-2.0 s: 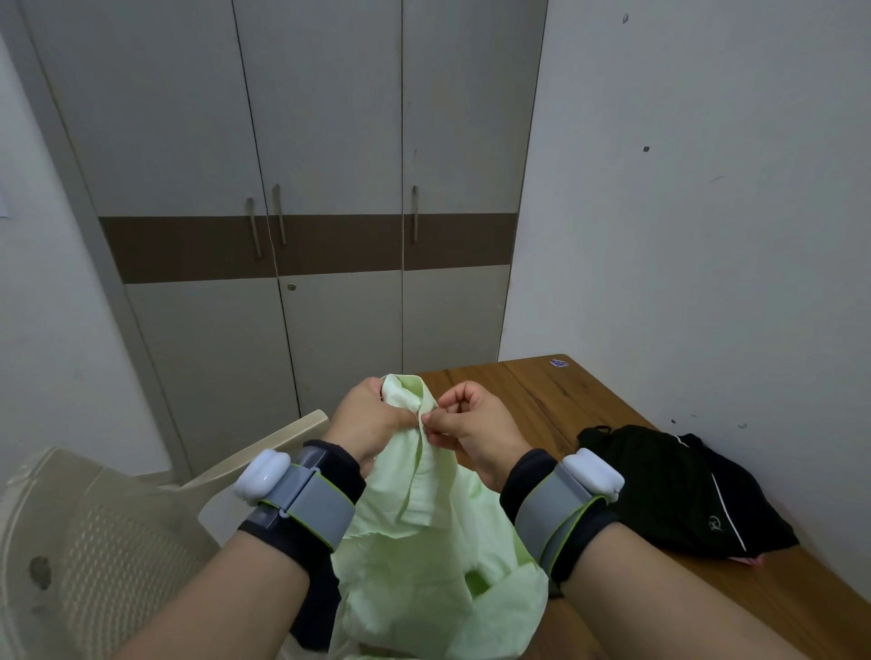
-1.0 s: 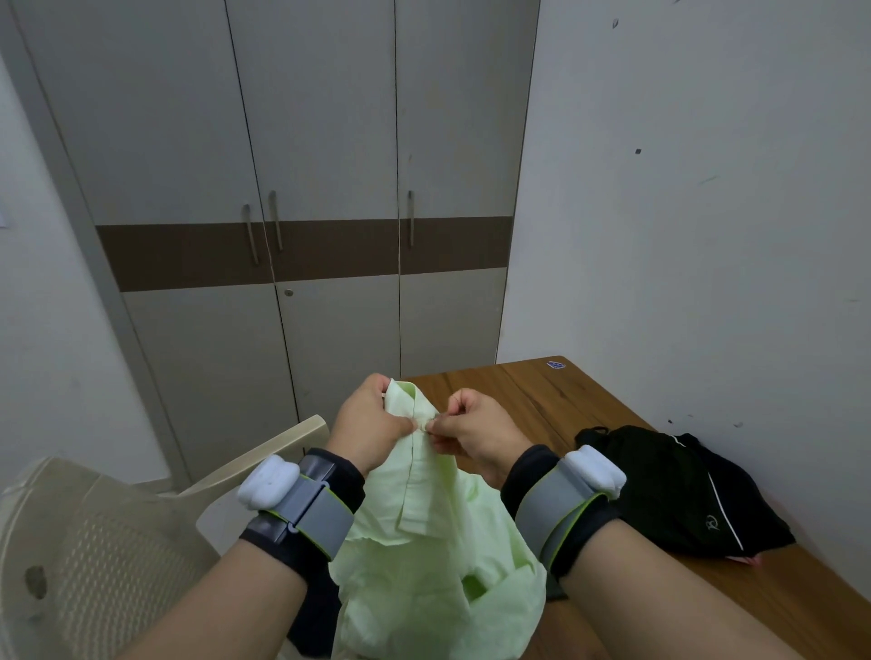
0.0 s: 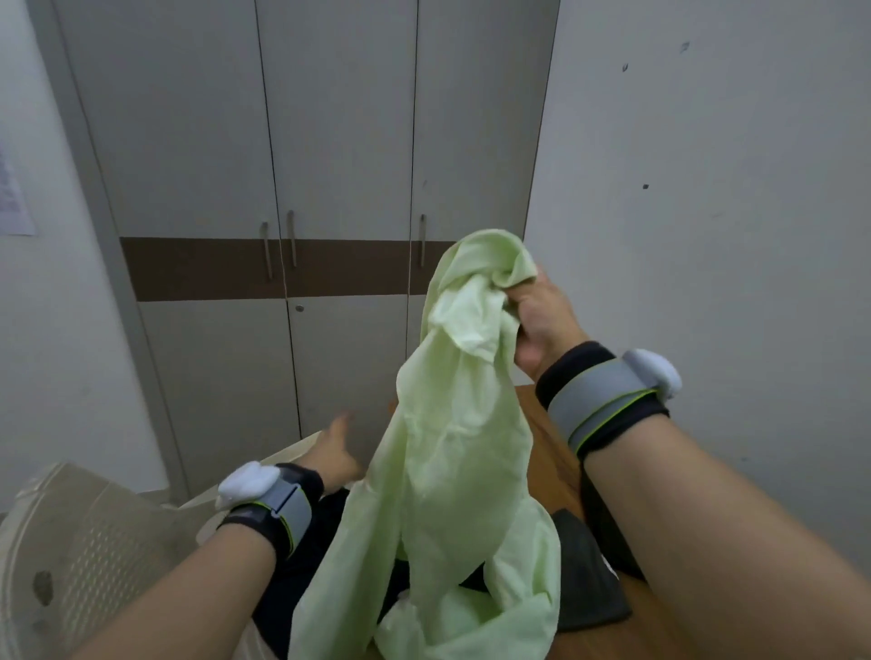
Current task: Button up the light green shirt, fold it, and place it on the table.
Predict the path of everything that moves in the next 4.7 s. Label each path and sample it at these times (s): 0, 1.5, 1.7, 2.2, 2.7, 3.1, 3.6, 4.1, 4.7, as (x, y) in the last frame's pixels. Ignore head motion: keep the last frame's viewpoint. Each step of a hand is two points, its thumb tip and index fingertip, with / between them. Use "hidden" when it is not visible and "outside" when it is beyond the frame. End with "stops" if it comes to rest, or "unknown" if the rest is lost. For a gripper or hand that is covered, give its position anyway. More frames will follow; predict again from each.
light green shirt: (449, 469) (530, 437) (540, 445) (485, 404) (478, 337) (506, 335) (527, 344) (560, 373) (511, 366)
left hand: (364, 475)/(351, 413) (481, 408)/(466, 376) (476, 422)/(469, 399) (416, 194)/(416, 221) (495, 71)/(486, 121) (458, 177)/(414, 197) (479, 315)/(457, 323) (496, 348)/(479, 343) (451, 198)/(427, 229)
right hand: (492, 286)/(489, 260) (572, 267)/(580, 241) (586, 275)/(587, 251) (633, 337)/(615, 307) (508, 247)/(530, 208) (552, 169)/(538, 189) (552, 168)/(549, 182) (569, 203)/(580, 194) (612, 284)/(620, 234)

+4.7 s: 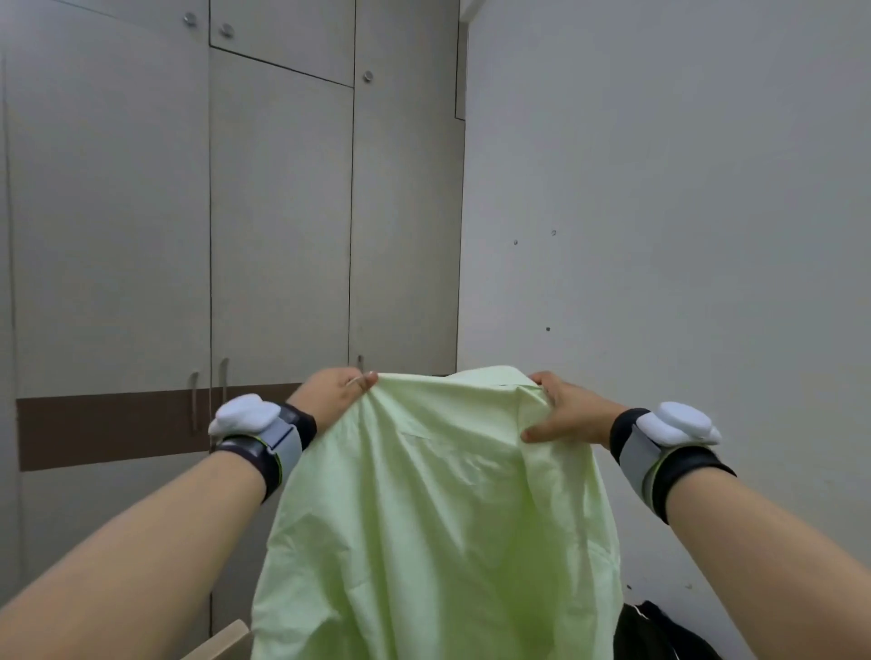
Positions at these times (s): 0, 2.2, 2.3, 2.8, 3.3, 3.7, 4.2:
light green shirt: (442, 524) (357, 403) (366, 399) (370, 414) (348, 436) (369, 428) (392, 441)
left hand: (376, 367)/(355, 395) (235, 210)/(253, 200) (239, 202)/(250, 191) (241, 211)/(235, 218) (221, 213)/(219, 225) (224, 224)/(226, 231) (313, 255)/(286, 250)
right hand: (521, 433)/(523, 387) (490, 227)/(482, 219) (488, 220)/(479, 210) (494, 246)/(489, 251) (464, 323)/(471, 305) (492, 305)/(499, 309) (507, 278)/(505, 287)

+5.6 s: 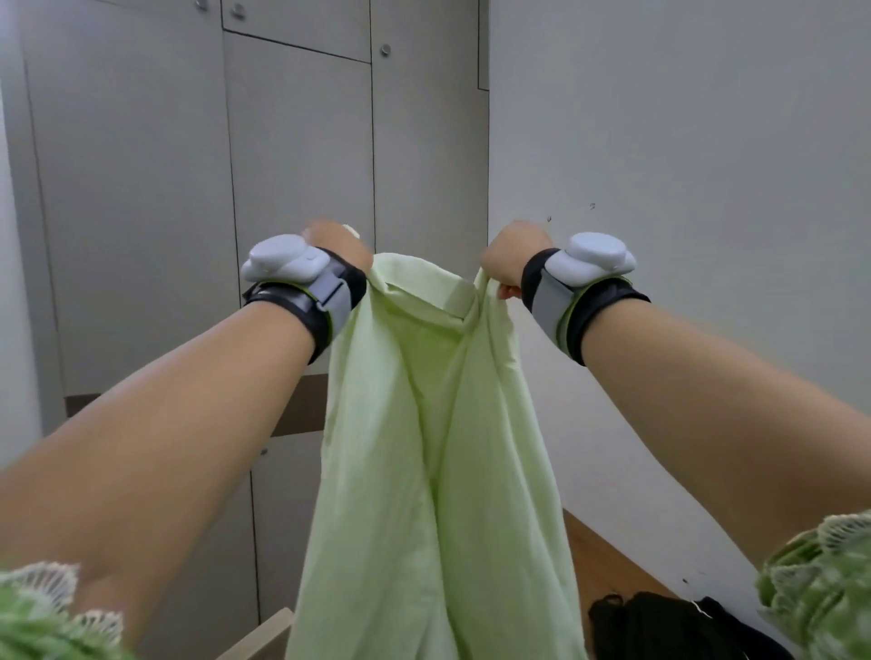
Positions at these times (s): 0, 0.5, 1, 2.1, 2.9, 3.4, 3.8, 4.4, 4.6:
light green shirt: hidden (432, 457) (422, 481) (446, 432) (516, 475) (528, 575) (491, 624) (526, 613) (533, 654)

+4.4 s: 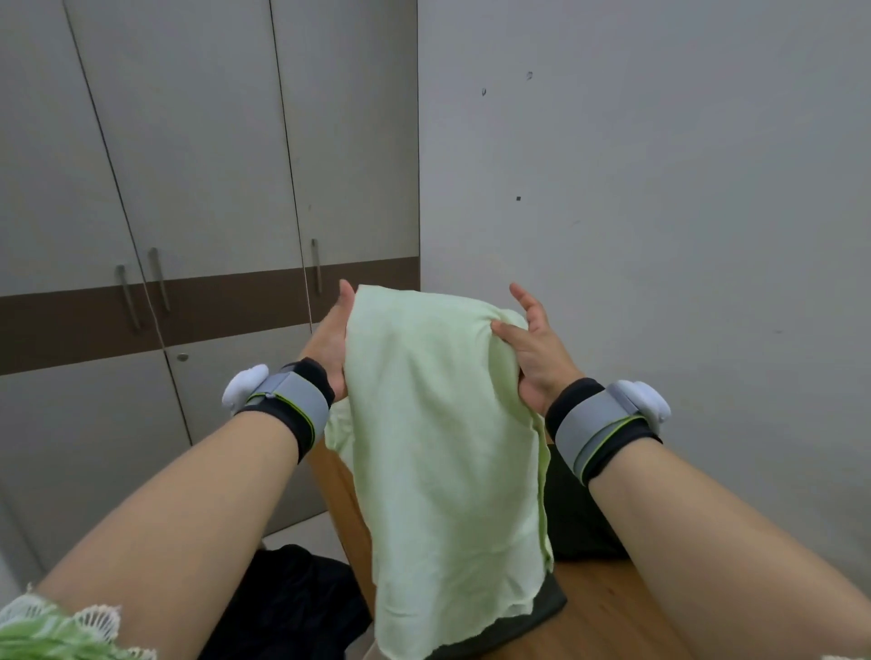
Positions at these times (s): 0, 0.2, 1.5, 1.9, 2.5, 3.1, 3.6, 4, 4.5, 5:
light green shirt: (442, 463) (447, 492) (454, 505) (462, 428) (467, 577) (468, 597) (468, 601) (469, 574) (471, 529) (469, 542)
left hand: (366, 296)/(411, 325) (405, 343)/(428, 369) (412, 408)/(406, 403) (417, 372)/(412, 370) (466, 658)/(438, 652) (464, 649)/(431, 601) outside/(431, 640) (435, 650)/(449, 637) (419, 450)/(425, 454) (470, 535)/(458, 505)
right hand: (489, 326)/(505, 288) (488, 336)/(502, 302) (493, 405)/(499, 388) (521, 381)/(518, 375) (507, 642)/(528, 653) (472, 653)/(483, 629) outside/(500, 651) (515, 644)/(517, 649) (505, 473)/(510, 481) (472, 515)/(476, 495)

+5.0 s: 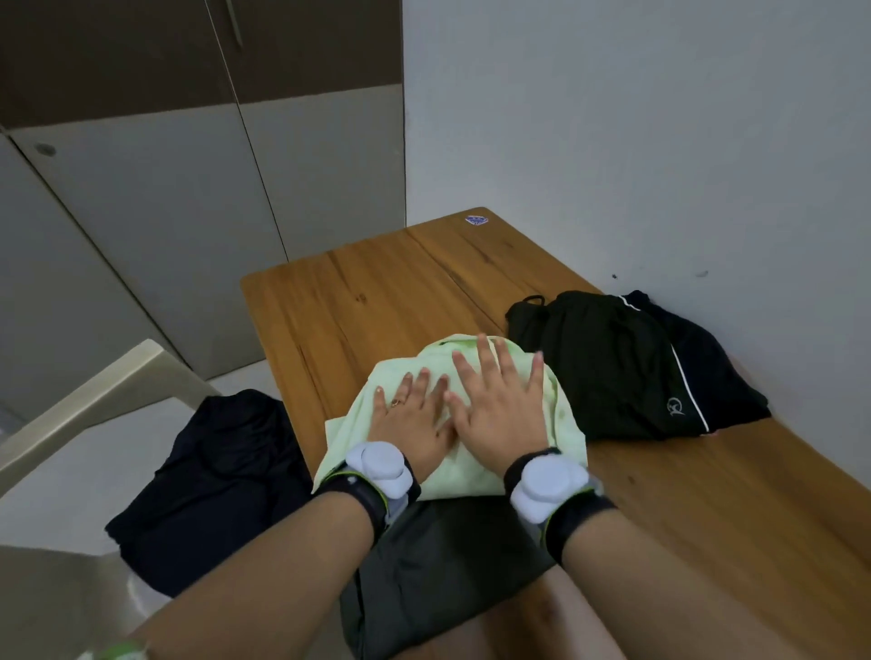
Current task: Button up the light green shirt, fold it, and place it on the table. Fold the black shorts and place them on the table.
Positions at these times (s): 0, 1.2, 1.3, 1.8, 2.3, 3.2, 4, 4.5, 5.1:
light green shirt: (453, 422) (449, 366) (443, 357) (451, 467) (452, 473) (478, 465) (466, 420) (458, 393) (458, 393)
black shorts: (218, 483) (218, 483) (218, 483) (218, 483) (218, 483) (218, 483) (206, 486) (130, 438) outside
left hand: (454, 413)/(441, 371) (384, 405)/(424, 347) (382, 406)/(420, 341) (463, 644)/(438, 531) (459, 552)/(415, 477) (378, 484)/(366, 447) (184, 518)/(147, 570) (136, 450)/(144, 434) outside
right hand: (459, 393)/(467, 361) (499, 392)/(455, 352) (510, 387)/(460, 348) (542, 563)/(480, 499) (445, 501)/(450, 442) (388, 478)/(408, 427) (248, 524)/(271, 485) (207, 449)/(213, 413) outside/(19, 175)

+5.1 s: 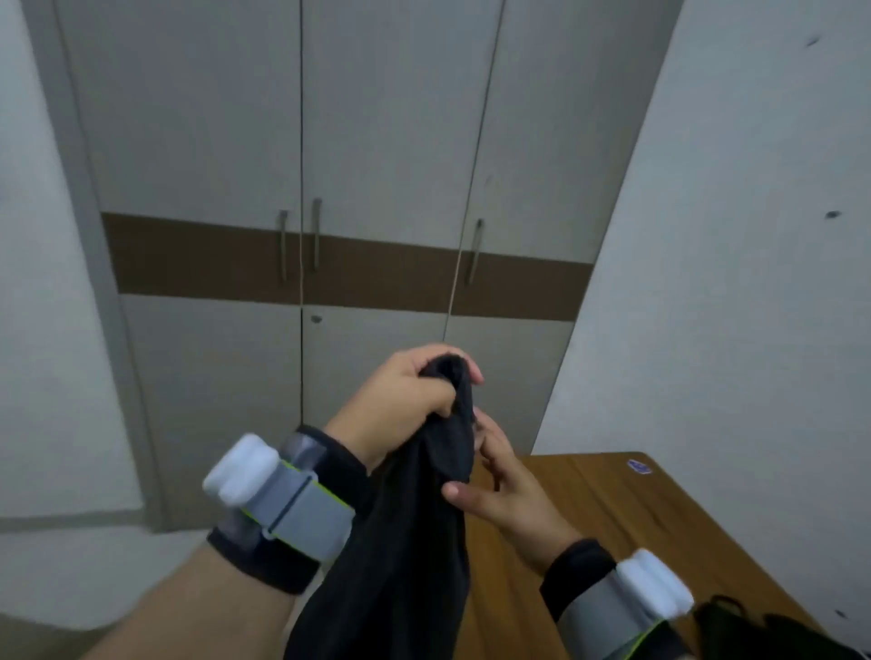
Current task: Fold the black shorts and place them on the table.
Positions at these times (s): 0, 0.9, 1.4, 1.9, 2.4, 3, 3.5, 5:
black shorts: (401, 538) (659, 469) (740, 479) (720, 478) (747, 485) (724, 549) (744, 518) outside
left hand: (448, 401)/(479, 385) (682, 99)/(782, 10) (596, 171)/(621, 169) (567, 129)/(594, 128) (708, 145)/(617, 173) outside (812, 218)/(808, 155) (760, 632)/(771, 538)
right hand: (432, 490)/(437, 449) (776, 413)/(787, 428) outside outside outside outside/(866, 223) outside outside/(846, 591)

